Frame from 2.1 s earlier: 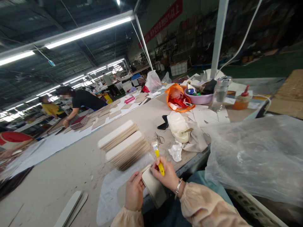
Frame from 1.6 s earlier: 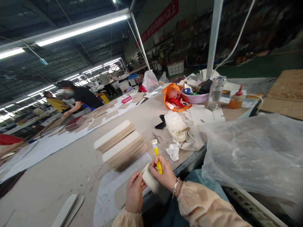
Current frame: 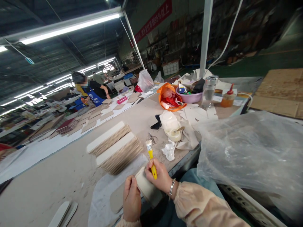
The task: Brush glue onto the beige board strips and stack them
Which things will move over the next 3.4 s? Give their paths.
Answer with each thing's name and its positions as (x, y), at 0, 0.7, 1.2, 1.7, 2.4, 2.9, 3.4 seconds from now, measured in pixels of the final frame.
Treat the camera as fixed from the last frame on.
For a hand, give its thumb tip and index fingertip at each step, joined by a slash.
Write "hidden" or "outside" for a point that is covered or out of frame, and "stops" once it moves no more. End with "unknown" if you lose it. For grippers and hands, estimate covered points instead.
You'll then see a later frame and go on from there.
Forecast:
yellow-handled glue brush: (152, 161) (153, 162) (155, 159) (155, 158) (165, 150) stops
beige board with cream strip glued on: (148, 187) (146, 185) (150, 182) (149, 183) (160, 190) stops
right hand: (148, 173)/(151, 169) (147, 175)/(153, 170) (149, 170)/(154, 168) (148, 173)/(154, 166) (157, 155)/(163, 154) stops

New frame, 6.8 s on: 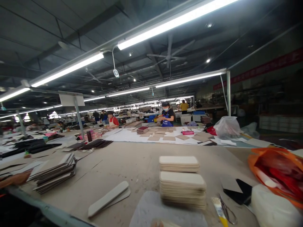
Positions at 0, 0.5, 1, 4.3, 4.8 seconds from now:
yellow-handled glue brush: hidden hidden (241, 223) outside outside
beige board with cream strip glued on: hidden hidden outside (179, 177) (179, 177)

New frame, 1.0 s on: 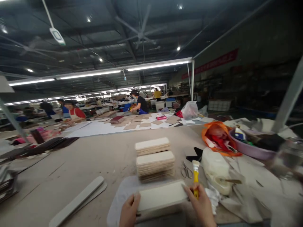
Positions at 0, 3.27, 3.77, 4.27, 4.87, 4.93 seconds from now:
yellow-handled glue brush: (196, 178) (231, 182) (236, 184) (232, 183) (170, 195) (162, 197)
beige board with cream strip glued on: (162, 197) (154, 158) stops
right hand: (187, 186)/(193, 190) (227, 174)/(228, 182) (233, 175)/(234, 187) (233, 176)/(235, 187) (177, 192)/(173, 193) (167, 193)/(164, 196)

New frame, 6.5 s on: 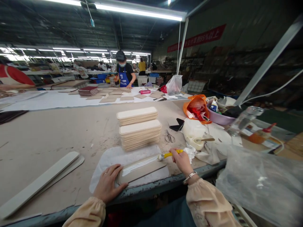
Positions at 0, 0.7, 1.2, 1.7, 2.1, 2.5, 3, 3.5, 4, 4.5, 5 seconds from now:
yellow-handled glue brush: (169, 154) (138, 168) (144, 167) (167, 158) (158, 160) (137, 172) (154, 166) (172, 159) (151, 167) (173, 159) (175, 158)
right hand: (172, 149)/(170, 155) (141, 162)/(140, 166) (147, 162)/(146, 166) (169, 153)/(168, 159) (160, 155)/(159, 159) (139, 168)/(138, 171) (155, 163)/(154, 166) (172, 156)/(171, 160) (152, 163)/(152, 166) (174, 154)/(173, 158) (176, 153)/(175, 157)

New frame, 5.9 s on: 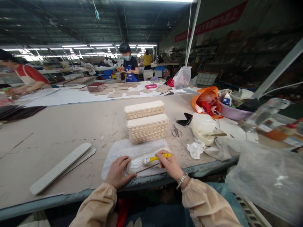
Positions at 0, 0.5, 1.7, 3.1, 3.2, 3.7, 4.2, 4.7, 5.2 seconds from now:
yellow-handled glue brush: (156, 158) (169, 154) (143, 158) (166, 153) (166, 154) (170, 153) (171, 154) (153, 155) (145, 156)
right hand: (158, 154)/(158, 158) (170, 150)/(170, 156) (145, 153)/(145, 157) (168, 149)/(167, 153) (168, 150)/(167, 154) (173, 148)/(171, 152) (172, 150)/(172, 156) (156, 150)/(156, 155) (147, 152)/(147, 156)

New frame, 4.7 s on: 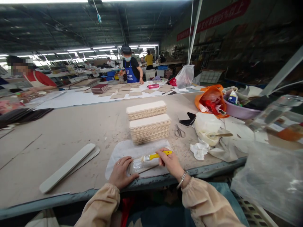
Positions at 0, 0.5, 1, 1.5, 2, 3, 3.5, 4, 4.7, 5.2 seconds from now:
yellow-handled glue brush: (156, 156) (147, 157) (187, 146) (182, 150) (185, 147) (192, 142) (191, 138) (193, 139) (186, 141) (177, 144)
cream rounded strip: (69, 167) (69, 167) (69, 167) (69, 167) (69, 167) (75, 160) (60, 161) (145, 160) (158, 159) (152, 159)
left hand: (136, 175)/(134, 160) (137, 175)/(134, 160) (136, 174)/(133, 160) (136, 173)/(133, 160) (127, 168)/(124, 158) (63, 174)/(66, 170) (50, 168)/(51, 167) (128, 164)/(129, 165) (142, 162)/(141, 157) (135, 160)/(132, 157)
right hand: (159, 151)/(158, 156) (149, 153)/(149, 157) (189, 142)/(186, 144) (185, 145)/(183, 149) unknown

